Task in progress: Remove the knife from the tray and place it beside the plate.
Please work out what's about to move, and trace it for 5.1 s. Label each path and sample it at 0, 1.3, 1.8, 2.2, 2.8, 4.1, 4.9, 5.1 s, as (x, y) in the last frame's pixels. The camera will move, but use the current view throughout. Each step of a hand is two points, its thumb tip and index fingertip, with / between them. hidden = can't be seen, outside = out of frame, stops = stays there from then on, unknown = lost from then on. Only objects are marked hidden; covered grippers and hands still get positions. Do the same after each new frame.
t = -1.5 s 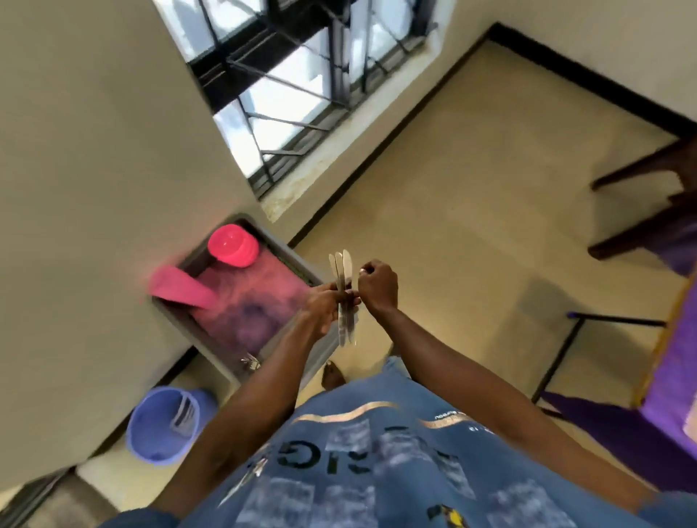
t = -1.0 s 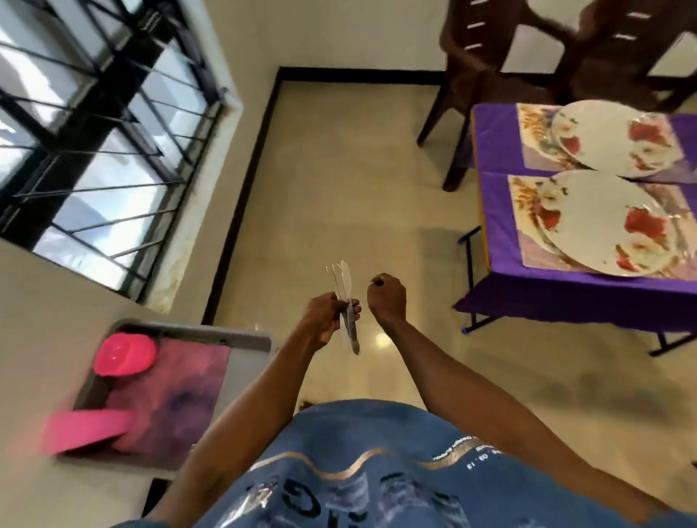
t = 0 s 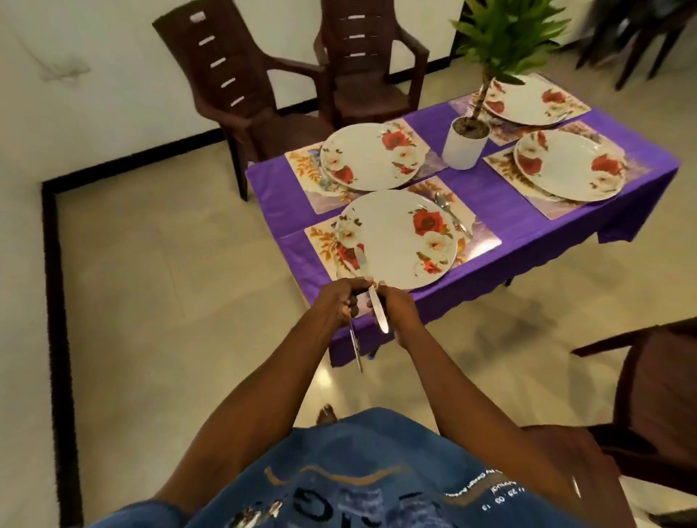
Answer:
silver table knife: (374, 298) (464, 215) stops
silver table knife: (352, 327) (450, 236) (442, 240) (442, 241) (443, 243) (513, 213) (616, 149) (612, 153)
left hand: (365, 287)/(367, 290) (452, 210)/(451, 218) (444, 213)/(441, 222) (443, 215)/(442, 223) (443, 216)/(442, 224) (506, 198)/(512, 190) (614, 138)/(620, 130) (611, 136)/(611, 134)
right hand: (377, 288)/(368, 295) (467, 213)/(464, 213) (468, 209)/(466, 212) (464, 211)/(466, 214) (463, 213)/(467, 216) (514, 198)/(517, 200) (625, 149)/(633, 155) (633, 141)/(638, 143)

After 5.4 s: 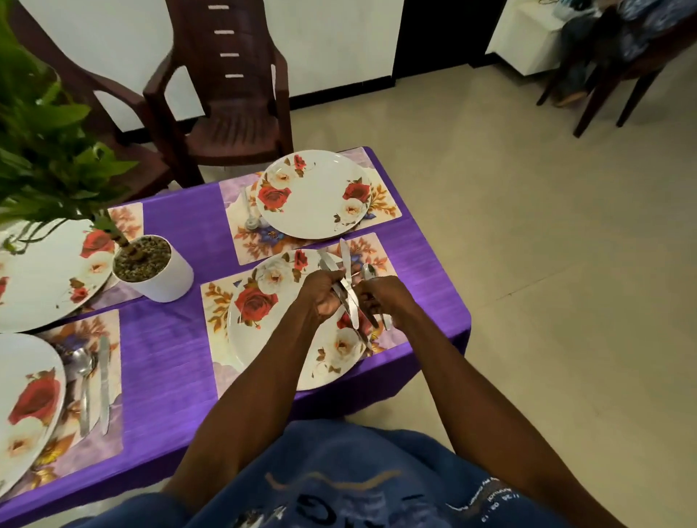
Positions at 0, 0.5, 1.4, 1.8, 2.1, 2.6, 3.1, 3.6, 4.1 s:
silver table knife: (350, 281) (383, 258) (392, 292) stops
silver table knife: hidden hidden hidden hidden hidden hidden hidden (463, 258) (537, 209)
silver table knife: (344, 296) (343, 283) (357, 298) (354, 302) (355, 303) (356, 307) (379, 296) (454, 248) (524, 208)
left hand: (345, 277)/(356, 268) (344, 271)/(355, 263) (351, 282)/(359, 273) (349, 284)/(356, 277) (350, 284)/(357, 278) (350, 288)/(359, 282) (374, 272)/(383, 267) (449, 229)/(462, 223) (520, 185)/(523, 193)
right hand: (358, 291)/(358, 296) (384, 267)/(380, 262) (386, 291)/(397, 291) (389, 290)/(397, 288) (388, 289)/(396, 289) (393, 287)/(395, 288) (407, 274)/(409, 279) (476, 244)/(476, 247) (541, 202)/(538, 210)

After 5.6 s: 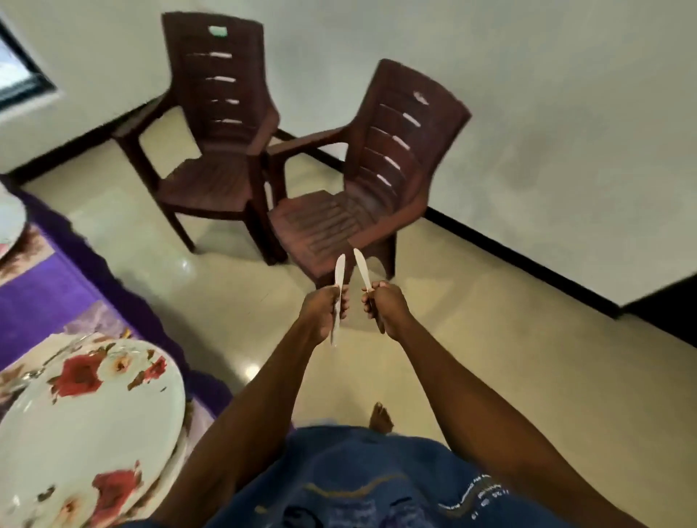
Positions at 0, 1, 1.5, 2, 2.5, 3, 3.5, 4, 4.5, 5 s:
silver table knife: (368, 288) (89, 301) (53, 337) (59, 341) (58, 346) (56, 348) (57, 349) (57, 351) (54, 350) (49, 347)
silver table knife: (338, 298) (56, 325) (34, 359) (51, 355) (61, 365) (69, 366) (65, 368) (67, 368) (60, 369) (53, 366)
left hand: (339, 295)/(350, 294) (49, 320)/(50, 316) (20, 359)/(22, 353) (36, 356)/(41, 350) (44, 368)/(49, 362) (52, 368)/(56, 367) (51, 370)/(58, 365) (49, 371)/(59, 366) (44, 372)/(54, 365) (38, 369)/(47, 363)
right hand: (375, 297)/(365, 293) (92, 300)/(84, 302) (54, 326)/(55, 325) (55, 325)/(63, 325) (48, 339)/(52, 334) (42, 341)/(52, 336) (38, 346)/(48, 339) (33, 348)/(50, 341) (47, 344)/(62, 333) (33, 335)/(66, 324)

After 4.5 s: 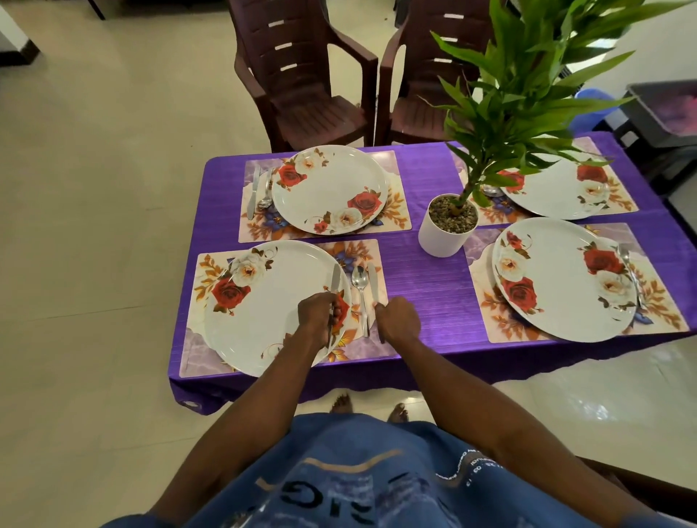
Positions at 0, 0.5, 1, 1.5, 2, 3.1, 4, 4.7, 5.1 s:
silver table knife: (332, 305) (339, 302) (427, 301) (572, 304) (639, 271) (647, 268) (643, 274) (647, 274) (650, 272)
left hand: (336, 295)/(340, 302) (341, 293)/(347, 299) (425, 290)/(427, 295) (567, 299)/(572, 303) (622, 262)/(629, 270) (631, 253)/(642, 261) (625, 257)/(632, 266) (623, 254)/(621, 261) (620, 256)/(620, 265)
right hand: (374, 303)/(382, 315) (384, 299)/(383, 322) (448, 291)/(442, 309) (582, 314)/(576, 322) (648, 282)/(640, 276) (662, 275)/(654, 279) (654, 278)/(651, 285) stops

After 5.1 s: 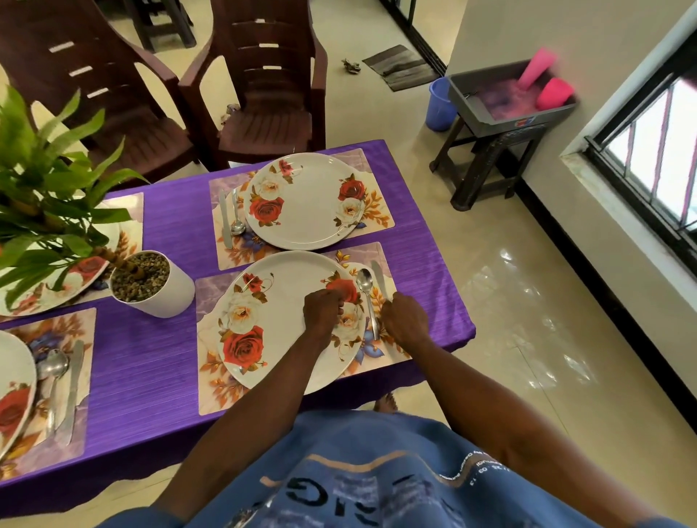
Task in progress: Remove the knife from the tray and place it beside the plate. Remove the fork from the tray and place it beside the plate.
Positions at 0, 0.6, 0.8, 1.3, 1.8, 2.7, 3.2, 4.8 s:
silver fork: hidden hidden hidden hidden hidden (467, 95) (467, 95) (473, 73)
bunch of silver forks: hidden hidden hidden hidden hidden (465, 94) (465, 94) (473, 74)
left hand: (339, 289)/(344, 297) (390, 266)/(398, 277) (448, 251)/(455, 263) (560, 257)/(557, 264) (537, 193)/(532, 199) (473, 74)/(470, 81) (473, 57)/(471, 63) (463, 54)/(464, 60)
right hand: (386, 301)/(392, 309) (425, 267)/(422, 280) (476, 258)/(471, 263) (602, 260)/(593, 265) (579, 195)/(573, 201) (511, 64)/(507, 68) (504, 61)/(500, 67) (478, 65)/(474, 69)

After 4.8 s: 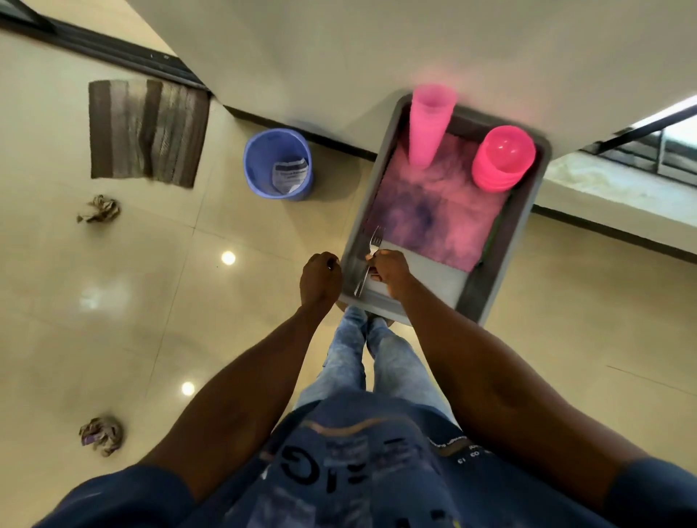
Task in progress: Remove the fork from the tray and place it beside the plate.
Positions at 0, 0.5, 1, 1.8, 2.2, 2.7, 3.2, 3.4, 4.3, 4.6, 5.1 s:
silver fork: (368, 261) (415, 287) (427, 396) outside outside outside outside outside outside outside outside
bunch of silver forks: (368, 261) (414, 281) (432, 377) outside outside outside outside outside outside outside outside
left hand: (330, 267)/(338, 266) (401, 289)/(404, 294) (421, 388)/(422, 385) outside outside outside outside outside outside outside outside
right hand: (371, 261)/(366, 259) (417, 286)/(415, 282) (435, 389)/(435, 384) outside outside outside outside outside outside outside outside

